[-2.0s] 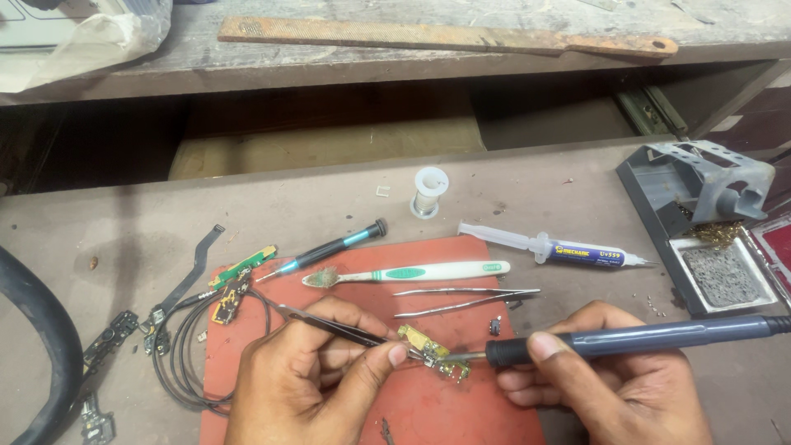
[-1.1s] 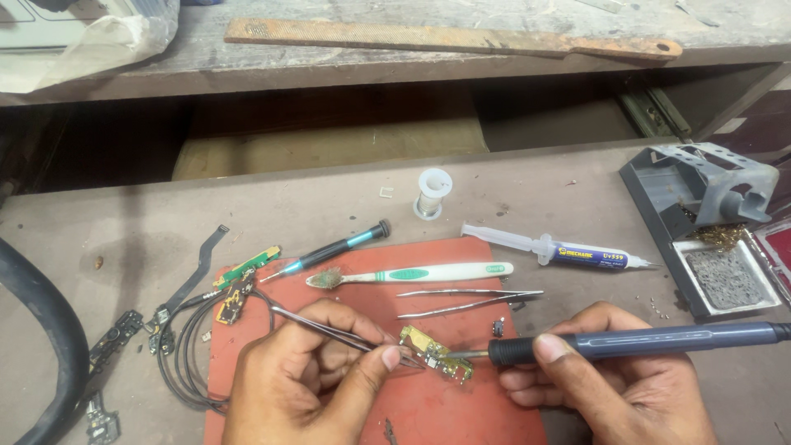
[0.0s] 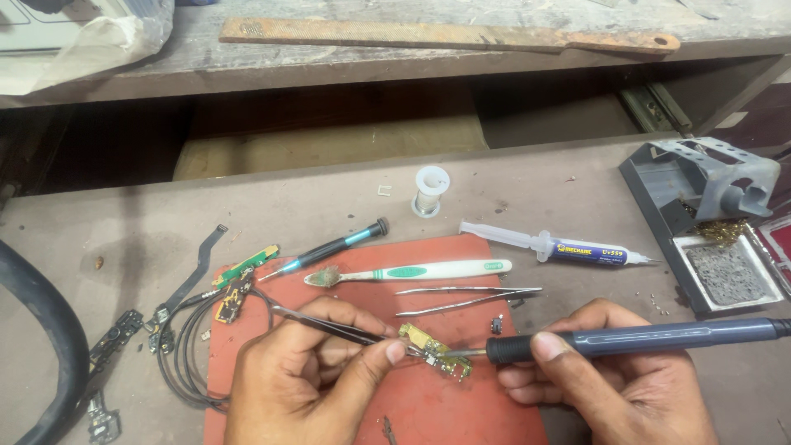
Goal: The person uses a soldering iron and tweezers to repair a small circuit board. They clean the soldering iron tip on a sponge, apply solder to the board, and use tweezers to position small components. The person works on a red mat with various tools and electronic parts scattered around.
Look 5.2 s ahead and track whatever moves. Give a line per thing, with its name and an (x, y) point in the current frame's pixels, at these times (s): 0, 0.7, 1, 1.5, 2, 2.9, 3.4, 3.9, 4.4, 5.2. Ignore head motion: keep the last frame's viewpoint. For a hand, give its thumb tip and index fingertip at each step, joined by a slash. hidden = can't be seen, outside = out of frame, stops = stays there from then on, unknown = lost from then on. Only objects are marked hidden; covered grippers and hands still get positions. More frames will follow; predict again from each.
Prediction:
right hand: (550, 339)/(555, 345) (540, 347)/(549, 355) (538, 347)/(547, 355) (536, 350)/(548, 357) (540, 349)/(549, 357) (541, 348)/(550, 356) (539, 348)/(549, 359) (537, 351)/(545, 359) (543, 346)/(549, 355) (539, 352)/(546, 360)

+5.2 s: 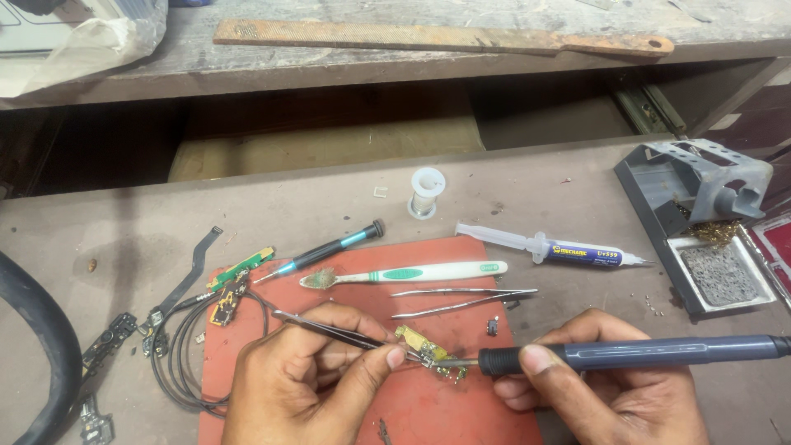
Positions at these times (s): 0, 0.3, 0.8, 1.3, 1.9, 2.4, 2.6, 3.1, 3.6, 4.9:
left hand: (389, 354)/(381, 337) (390, 354)/(383, 336) (390, 354)/(383, 339) (391, 354)/(384, 340) (390, 355)/(383, 338) (389, 354)/(384, 337) (390, 355)/(383, 338) (390, 352)/(383, 335) (389, 352)/(384, 335) (387, 349)/(373, 316)
right hand: (536, 352)/(543, 360) (534, 351)/(544, 359) (543, 348)/(551, 352) (541, 347)/(548, 353) (542, 347)/(550, 353) (538, 350)/(546, 356) (541, 349)/(548, 356) (538, 351)/(545, 357) (538, 351)/(546, 355) (561, 338)/(565, 336)

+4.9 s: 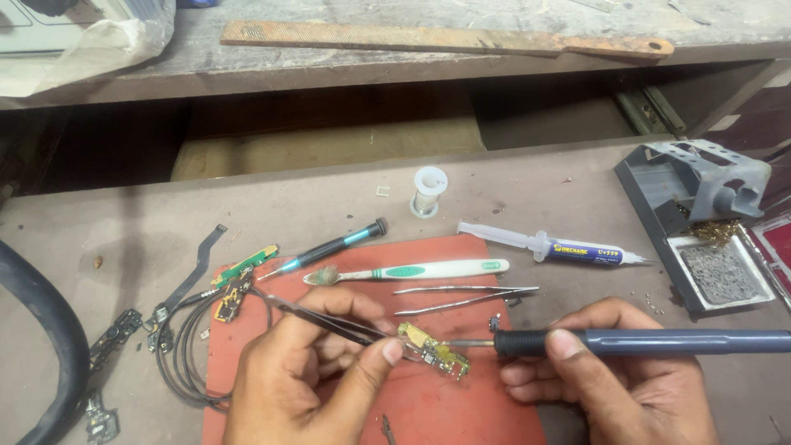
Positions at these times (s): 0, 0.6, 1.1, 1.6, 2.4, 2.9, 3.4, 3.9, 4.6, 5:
blue-grey soldering iron: (628, 341) (650, 342) (652, 342) (653, 341) (649, 342) (648, 341) (648, 342) (648, 343) (657, 342) (667, 343)
black tweezers: (335, 324) (355, 311) (367, 324) (365, 351) (341, 364) (383, 381) (352, 362) (358, 372) (410, 339) (456, 325)
small yellow-green circuit board: (434, 350) (434, 350) (435, 354) (434, 354) (426, 362) (438, 357) (438, 363) (438, 363) (466, 369) (470, 375)
left hand: (391, 348)/(376, 315) (389, 338)/(385, 307) (401, 355)/(387, 339) (399, 364)/(391, 342) (387, 375)/(376, 361) (438, 389)/(410, 367) (388, 372)/(377, 355) (394, 386)/(392, 366) (442, 352)/(438, 332) (479, 348)/(482, 331)
right hand: (563, 337)/(567, 334) (592, 337)/(580, 331) (592, 335)/(579, 330) (596, 336)/(584, 328) (594, 334)/(581, 326) (596, 337)/(582, 327) (592, 337)/(581, 329) (587, 337)/(577, 329) (601, 336)/(591, 322) (613, 332)/(605, 321)

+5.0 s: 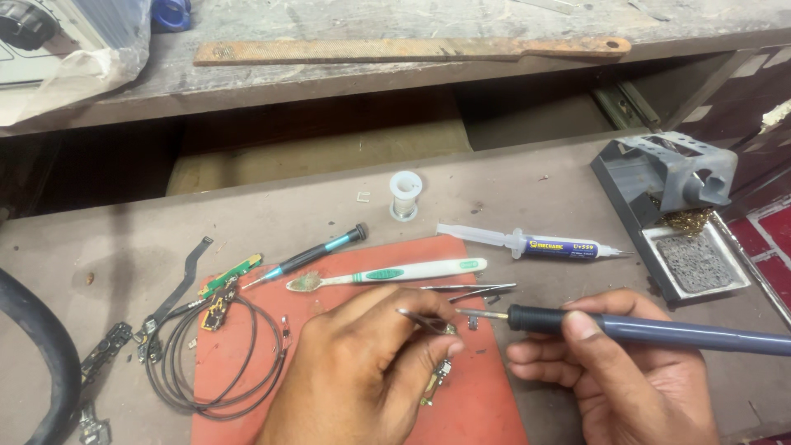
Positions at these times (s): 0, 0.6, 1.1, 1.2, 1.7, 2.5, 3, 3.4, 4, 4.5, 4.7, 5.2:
blue-grey soldering iron: (633, 330) (629, 335) (621, 333) (620, 332) (619, 332) (622, 331) (619, 333) (621, 331) (623, 332) (621, 331) (620, 331) (614, 339)
black tweezers: (425, 321) (403, 308) (333, 323) (330, 347) (377, 374) (327, 336) (317, 330) (321, 342) (335, 329) (339, 357) (321, 346) (355, 324)
small yellow-green circuit board: (439, 370) (445, 369) (406, 357) (405, 356) (413, 360) (409, 355) (406, 355) (406, 354) (412, 348) (415, 355) stops
left hand: (447, 343)/(449, 326) (423, 328)/(414, 313) (361, 337)/(349, 319) (372, 359)/(356, 335) (414, 390)/(397, 364) (359, 346)/(351, 329) (353, 335)/(342, 316) (355, 360)/(342, 339) (360, 355)/(351, 335) (373, 372)/(359, 342) (368, 361)/(356, 338) (390, 346)/(386, 336)
right hand: (583, 323)/(575, 312) (577, 326)/(569, 318) (566, 329)/(557, 319) (564, 329)/(557, 318) (564, 327)/(556, 317) (565, 328)/(557, 318) (565, 328)/(557, 318) (566, 328)/(557, 317) (565, 328)/(557, 318) (565, 327)/(557, 317) (565, 328)/(558, 317) (542, 334)/(547, 328)

